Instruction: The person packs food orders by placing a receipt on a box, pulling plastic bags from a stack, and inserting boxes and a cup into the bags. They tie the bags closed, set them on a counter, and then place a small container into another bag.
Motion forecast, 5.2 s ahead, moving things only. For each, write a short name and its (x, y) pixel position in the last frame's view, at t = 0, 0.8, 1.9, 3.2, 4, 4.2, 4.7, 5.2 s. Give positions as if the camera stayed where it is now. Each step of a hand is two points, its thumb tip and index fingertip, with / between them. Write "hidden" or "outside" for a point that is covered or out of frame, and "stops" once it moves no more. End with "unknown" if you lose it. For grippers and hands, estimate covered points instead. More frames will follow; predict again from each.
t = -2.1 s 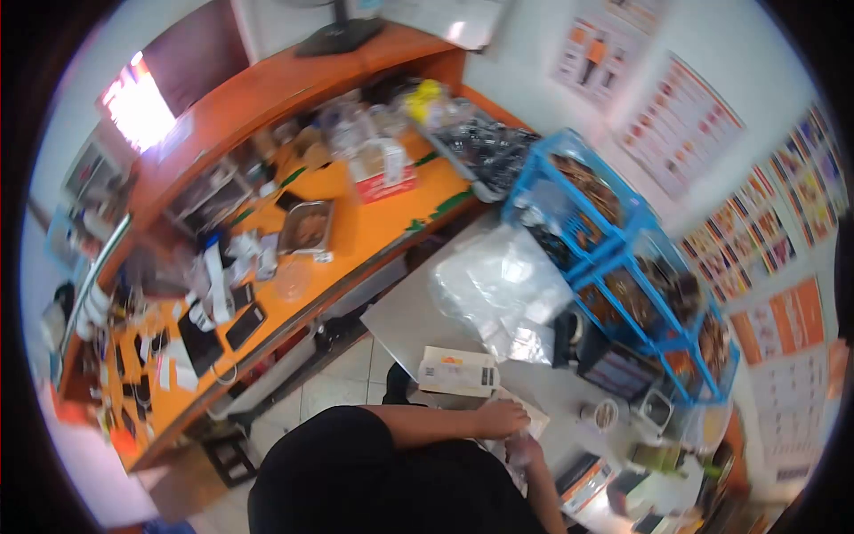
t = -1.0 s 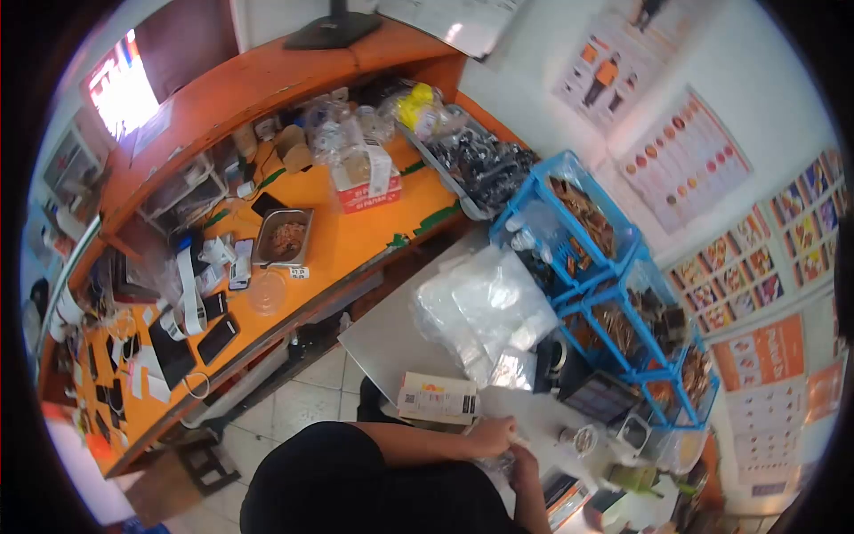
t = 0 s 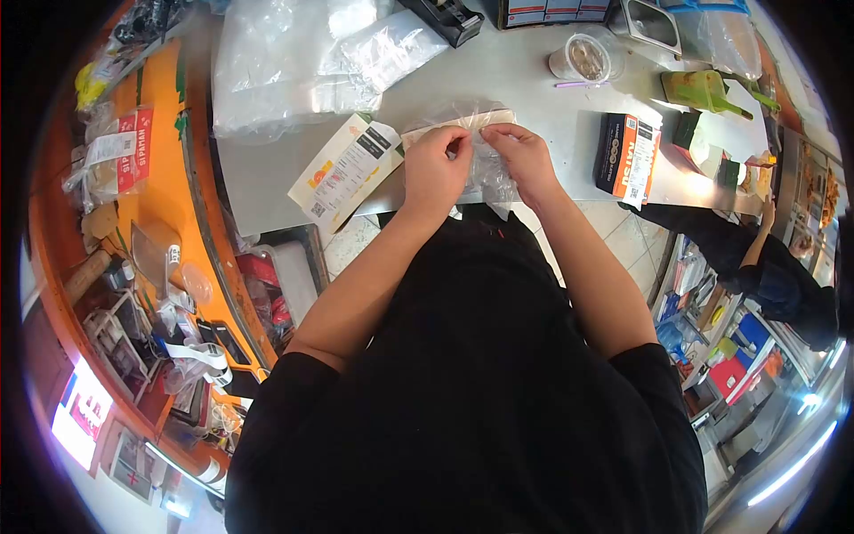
cream and red food box in a clear plastic bag: (464, 144) (463, 143) (463, 143) (466, 143) (444, 147) (344, 149) (145, 177) (146, 182)
left hand: (467, 137)/(465, 130) (463, 136)/(460, 133) (464, 134)/(462, 131) (462, 130)/(460, 121) (431, 146)/(393, 114) (349, 200)/(259, 146) (150, 177)/(137, 169) (251, 83)/(244, 80)
right hand: (484, 131)/(481, 131) (483, 129)/(481, 130) (480, 128)/(478, 129) (474, 134)/(473, 127) (458, 128)/(445, 117) (245, 130)/(227, 115) (240, 50)/(240, 42) (290, 49)/(285, 27)

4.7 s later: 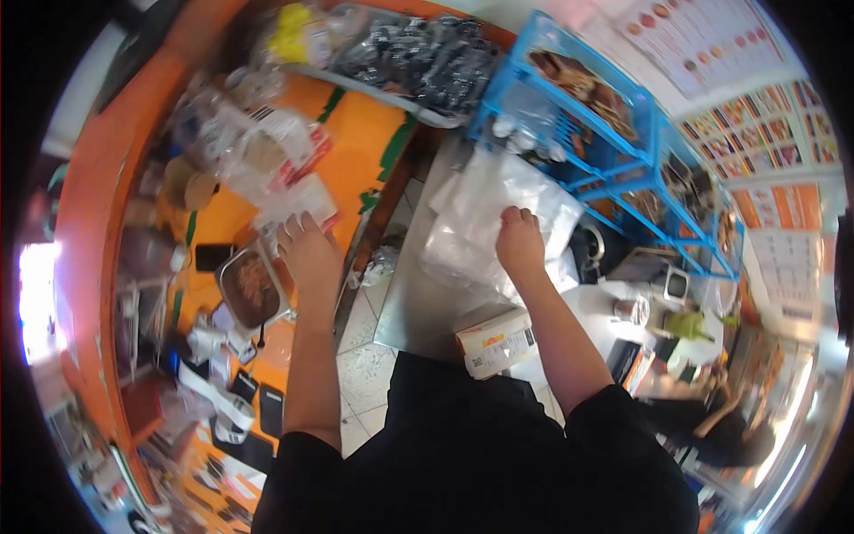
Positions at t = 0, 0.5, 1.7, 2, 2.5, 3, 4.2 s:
clear plastic carrier bag: hidden (506, 226) (580, 199) (609, 350) (651, 414) (633, 410) (604, 382)
left hand: (335, 231)/(322, 208) (486, 247)/(484, 241) (573, 173)/(572, 179) (608, 387)/(619, 374) (644, 408)/(651, 384) (632, 391)/(630, 382) (603, 387)/(608, 376)
right hand: (503, 222)/(502, 212) (525, 247)/(531, 229) (554, 261)/(565, 238) (626, 314)/(612, 292) (663, 396)/(651, 368) (649, 389)/(638, 383) (622, 364)/(612, 365)

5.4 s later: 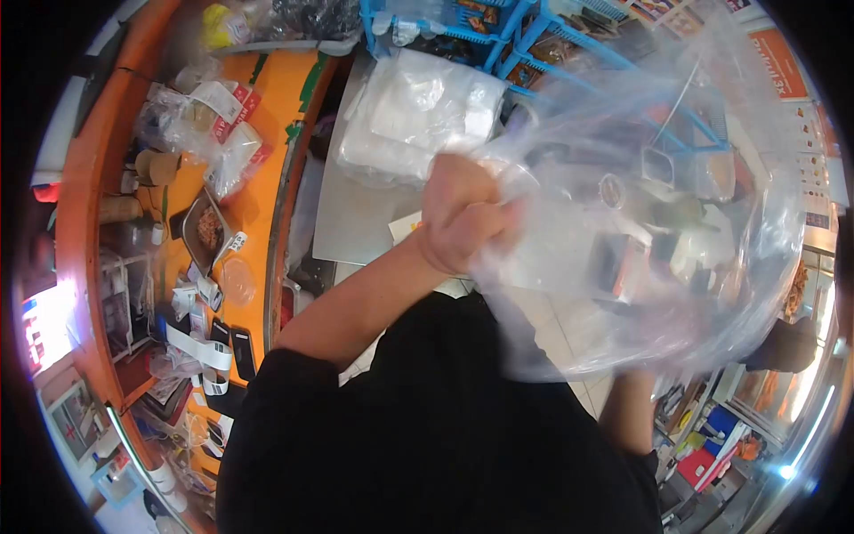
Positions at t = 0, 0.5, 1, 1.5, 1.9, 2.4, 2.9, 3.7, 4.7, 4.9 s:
clear plastic carrier bag: (640, 214) (572, 265) (584, 268) (579, 260) (571, 261) (558, 242) (556, 235) (507, 195) hidden hidden
orange and navy Katsu box: (622, 264) (622, 264) (628, 262) (693, 258) (572, 256) (553, 242) (554, 255) stops
small clear plastic packet: hidden hidden hidden hidden hidden hidden hidden (414, 12) (427, 15) (436, 12)
left hand: (509, 177)/(504, 174) (527, 265)/(516, 249) (558, 255)/(541, 243) (541, 230)/(535, 246) (530, 220)/(531, 229) (525, 216)/(512, 213) (526, 221)/(514, 218) (511, 244)/(501, 218) (555, 248)/(546, 246) (557, 251)/(548, 245)
right hand: (652, 259)/(649, 252) (614, 302)/(612, 298) (622, 258)/(653, 240) (676, 303)/(724, 241) (566, 280)/(565, 224) (548, 262)/(560, 217) (563, 278)/(569, 253) (424, 22)/(431, 9) (448, 17)/outside (446, 18)/outside

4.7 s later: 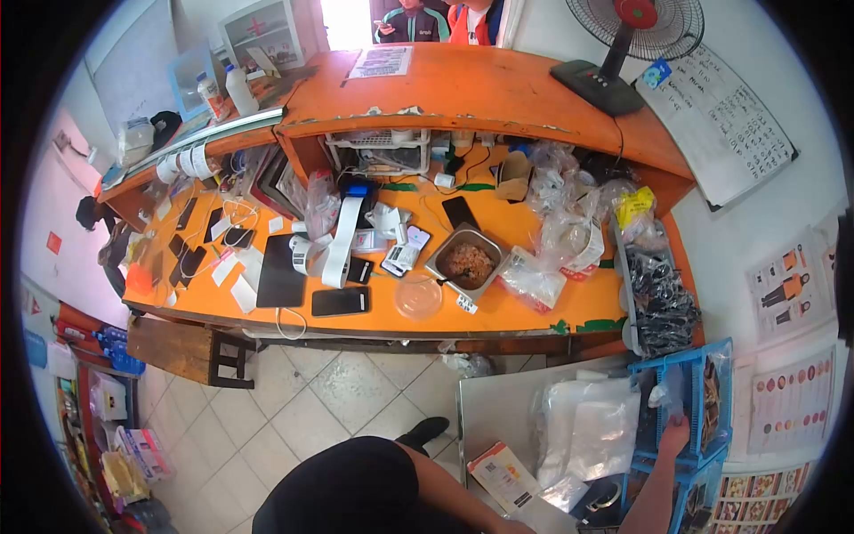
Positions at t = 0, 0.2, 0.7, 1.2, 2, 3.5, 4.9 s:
small clear plastic packet: (667, 394) (672, 400) (675, 497) outside hidden hidden hidden
right hand: (670, 411)/(688, 405) (669, 411)/(689, 410) (669, 518)/(672, 519) (493, 532)/(490, 528) outside outside outside

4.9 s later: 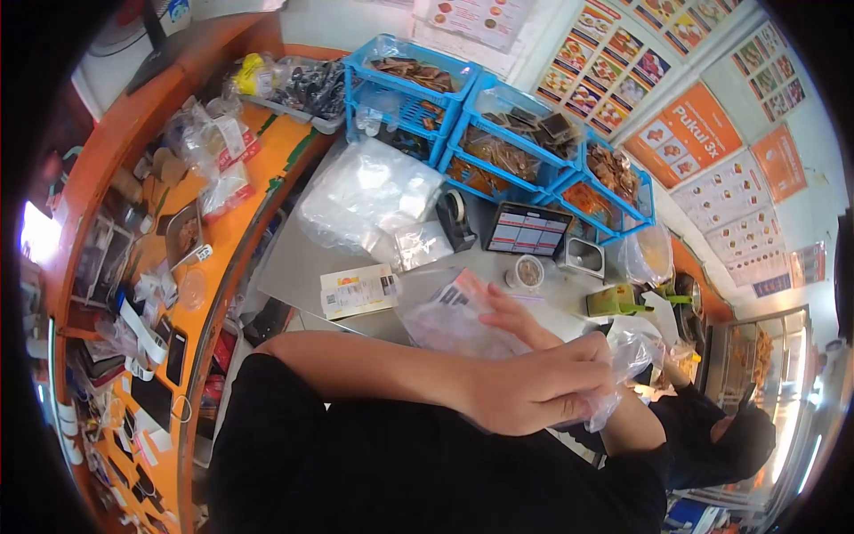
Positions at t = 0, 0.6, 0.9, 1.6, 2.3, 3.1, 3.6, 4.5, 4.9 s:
clear plastic carrier bag: (474, 327) (411, 350) (316, 298) (425, 91) (389, 157) (473, 314) (454, 329) (451, 306) (449, 295)
orange and navy Katsu box: (456, 314) (390, 358) (297, 309) (434, 111) (344, 210) (428, 293) (454, 318) (448, 309) (468, 310)
left hand: (590, 408)/(594, 401) (535, 281)/(549, 259) (390, 231)/(402, 206) (367, 185)/(320, 95) (355, 133)/(388, 161) (433, 306)/(445, 289) (441, 336)/(445, 330) (449, 327)/(445, 315) (454, 315)/(447, 309)
right hand: (501, 362)/(481, 310) (402, 384)/(378, 342) (286, 353)/(265, 315) (472, 40)/(452, 55) (316, 165)/(304, 131) (443, 289)/(451, 261) (563, 269)/(563, 262) (590, 248)/(593, 249) (543, 325)/(541, 322)

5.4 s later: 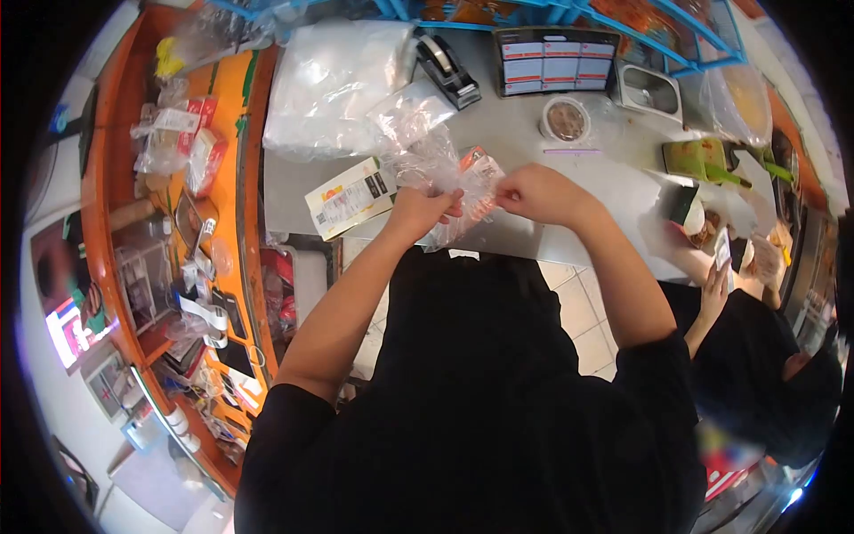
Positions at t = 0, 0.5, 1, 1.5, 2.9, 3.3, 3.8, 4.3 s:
clear plastic carrier bag: (443, 176) (458, 192) (463, 209) (463, 210) (463, 198) stops
orange and navy Katsu box: (470, 190) (447, 191) (441, 196) (450, 196) (466, 178) stops
thin white cable tie: (488, 199) hidden hidden hidden (457, 183) (455, 183) (456, 182) (451, 190)
left hand: (460, 189)/(455, 195) (459, 202)/(453, 193) (458, 215)/(452, 198) (469, 214)/(456, 208) (451, 190)/(448, 184) stops
right hand: (506, 203)/(509, 201) (469, 193)/(467, 186) (467, 183)/(474, 186) (478, 200)/(476, 198) (466, 183)/(461, 181) (466, 181)/(462, 179) (462, 182)/(462, 182) (459, 197)/(461, 194)

